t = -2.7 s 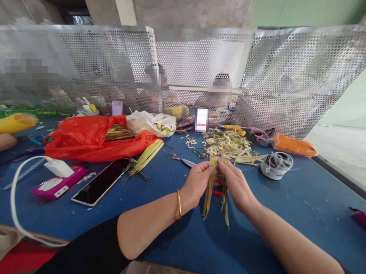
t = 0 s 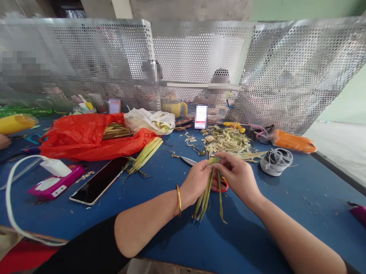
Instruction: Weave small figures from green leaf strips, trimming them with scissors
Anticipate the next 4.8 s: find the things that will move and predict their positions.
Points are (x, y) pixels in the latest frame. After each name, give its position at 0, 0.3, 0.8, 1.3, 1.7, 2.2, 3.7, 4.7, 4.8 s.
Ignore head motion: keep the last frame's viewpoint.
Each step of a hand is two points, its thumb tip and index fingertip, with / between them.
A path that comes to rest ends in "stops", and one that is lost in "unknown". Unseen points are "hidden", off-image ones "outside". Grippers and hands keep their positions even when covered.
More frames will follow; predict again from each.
bundle of green leaf strips: (209, 185) (210, 186) (205, 187) (214, 167) (213, 168) (224, 148) (216, 163) (195, 168) (193, 172)
left hand: (216, 166)/(219, 167) (216, 168)/(220, 168) (217, 166)/(218, 171) (219, 168)/(220, 175) (222, 169)/(222, 177) (196, 148)/(194, 147) (217, 165)/(215, 177) (205, 154)/(204, 163) (205, 156)/(203, 163)
right hand: (216, 164)/(213, 157) (213, 165)/(213, 160) (213, 163)/(210, 160) (221, 154)/(219, 162) (217, 164)/(218, 166) (246, 144)/(247, 146) (218, 160)/(220, 166) (240, 159)/(238, 161) (242, 165)/(240, 165)

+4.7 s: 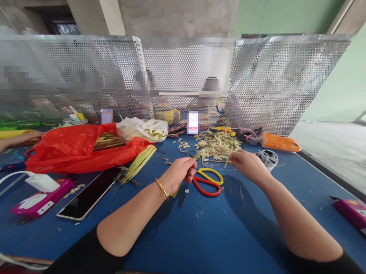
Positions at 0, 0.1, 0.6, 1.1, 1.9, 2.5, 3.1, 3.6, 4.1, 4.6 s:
bundle of green leaf strips: (186, 174) (185, 178) (188, 184) (188, 184) (189, 188) (184, 183) (178, 177) stops
scissors with red and yellow handles: (197, 175) (197, 175) (197, 175) (197, 175) (197, 175) (197, 175) (196, 180) (244, 200) (232, 184) (240, 193)
spool of grey wire: (267, 160) (267, 160) (267, 160) (256, 159) (241, 154) (255, 163) stops
left hand: (196, 159)/(195, 168) (196, 161)/(195, 168) (197, 166)/(198, 172) (196, 167)/(198, 172) (198, 168)/(199, 172) (197, 164)/(195, 169) (190, 156)/(189, 161) (191, 157)/(190, 162) (194, 157)/(192, 164) (192, 158)/(191, 164)
right hand: (230, 162)/(228, 164) (233, 167)/(231, 168) (228, 165)/(227, 168) (223, 163)/(220, 165) (218, 165)/(219, 165) (261, 161)/(251, 150) (218, 190)/(205, 175) (257, 190)/(242, 199) (229, 176)/(229, 185) (243, 176)/(239, 193)

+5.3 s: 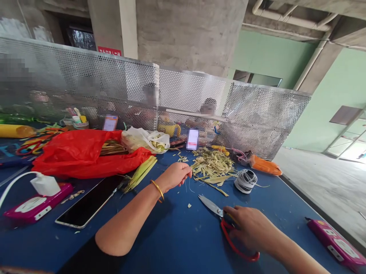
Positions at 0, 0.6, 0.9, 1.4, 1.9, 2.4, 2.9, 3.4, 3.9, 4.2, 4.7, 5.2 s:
bundle of green leaf strips: (185, 174) (194, 189) (195, 184) (191, 192) (190, 189) (194, 191) (204, 179) (207, 181) (200, 191) (200, 192) (193, 194) (198, 194)
short piece of thin wire: (189, 183) (196, 182) (199, 182) (205, 182) (205, 180) (209, 178) (211, 176) (207, 183) (209, 182) (209, 183) (211, 179) (212, 183)
left hand: (192, 168)/(189, 178) (190, 190)/(188, 201) (193, 185)/(191, 195) (207, 176)/(204, 182) (201, 173)/(202, 180) (207, 180)/(205, 188) (207, 179)/(203, 189) (210, 182)/(205, 191) (212, 182)/(211, 192) (212, 184)/(209, 194) (209, 183)/(206, 189) (212, 191)/(208, 199)
right hand: (234, 230)/(226, 216) (191, 173)/(191, 168) (185, 159)/(183, 160) (204, 185)/(202, 183) (208, 179)/(210, 186) (212, 177)/(212, 183) (215, 177)/(215, 183) (209, 182)/(207, 181) (210, 179)/(211, 185) (209, 181)/(211, 186) (214, 178)/(218, 185) (216, 178)/(218, 184)

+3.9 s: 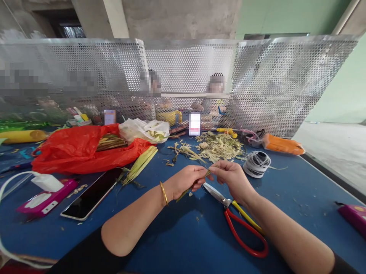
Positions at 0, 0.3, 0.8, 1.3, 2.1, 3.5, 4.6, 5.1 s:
bundle of green leaf strips: (197, 181) (198, 181) (191, 184) (196, 184) (208, 169) (198, 164) (211, 180) (200, 180)
left hand: (211, 170)/(212, 181) (212, 172)/(209, 183) (209, 172)/(206, 178) (212, 180)/(208, 188) (208, 169)/(207, 180) (202, 161)/(204, 168) (211, 180)/(212, 188) (201, 176)/(202, 184)
right hand: (209, 167)/(211, 173) (207, 169)/(211, 175) (214, 165)/(220, 173) (217, 165)/(220, 172) (214, 164)/(220, 171) (208, 174)/(209, 182) (217, 160)/(221, 167) (202, 183)/(207, 191)

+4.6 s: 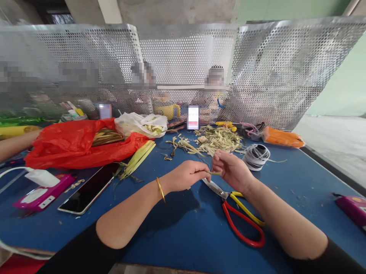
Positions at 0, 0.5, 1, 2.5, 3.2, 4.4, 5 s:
bundle of green leaf strips: (209, 174) (198, 173) (198, 159) (189, 180) (207, 180) (193, 187) (197, 175)
short piece of thin wire: (212, 167) (207, 164) (202, 161) (204, 163) (206, 173) (202, 167) (202, 168)
left hand: (209, 174)/(210, 182) (199, 170)/(200, 178) (200, 157)/(202, 165) (206, 163)/(203, 169) (209, 182)/(208, 189) (203, 164)/(205, 166) (203, 169)/(206, 167)
right hand: (215, 154)/(219, 160) (199, 177)/(205, 185) (210, 157)/(213, 165) (211, 157)/(214, 162) (209, 163)/(212, 170) (204, 168)/(205, 174) (202, 170)/(205, 173)

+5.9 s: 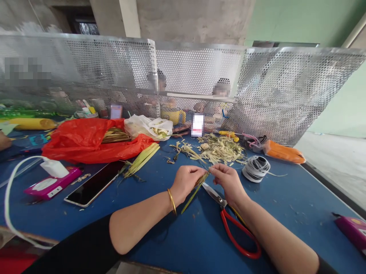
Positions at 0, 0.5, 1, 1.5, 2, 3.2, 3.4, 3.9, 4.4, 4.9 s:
bundle of green leaf strips: (194, 191) (189, 209) (189, 219) (188, 222) (190, 224) (189, 221) (189, 221) (191, 216) (180, 207) (179, 207)
short piece of thin wire: (208, 169) (203, 175) (200, 180) (198, 180) (198, 181) (198, 183) stops
left hand: (206, 171)/(207, 176) (203, 177)/(201, 180) (197, 181)/(197, 185) (200, 187)/(198, 192) (201, 191)/(201, 196) (200, 182)/(197, 190) (200, 182)/(197, 189) (200, 190)/(198, 188) (192, 183)/(198, 184) (194, 181)/(196, 183)
right hand: (208, 168)/(211, 173) (201, 177)/(204, 184) (207, 189)/(204, 191) (199, 178)/(201, 184) (198, 180)/(201, 185) (200, 185)/(202, 186) (200, 184)/(202, 189) (202, 181)/(198, 172) (202, 187)/(194, 182) (199, 184)/(193, 183)

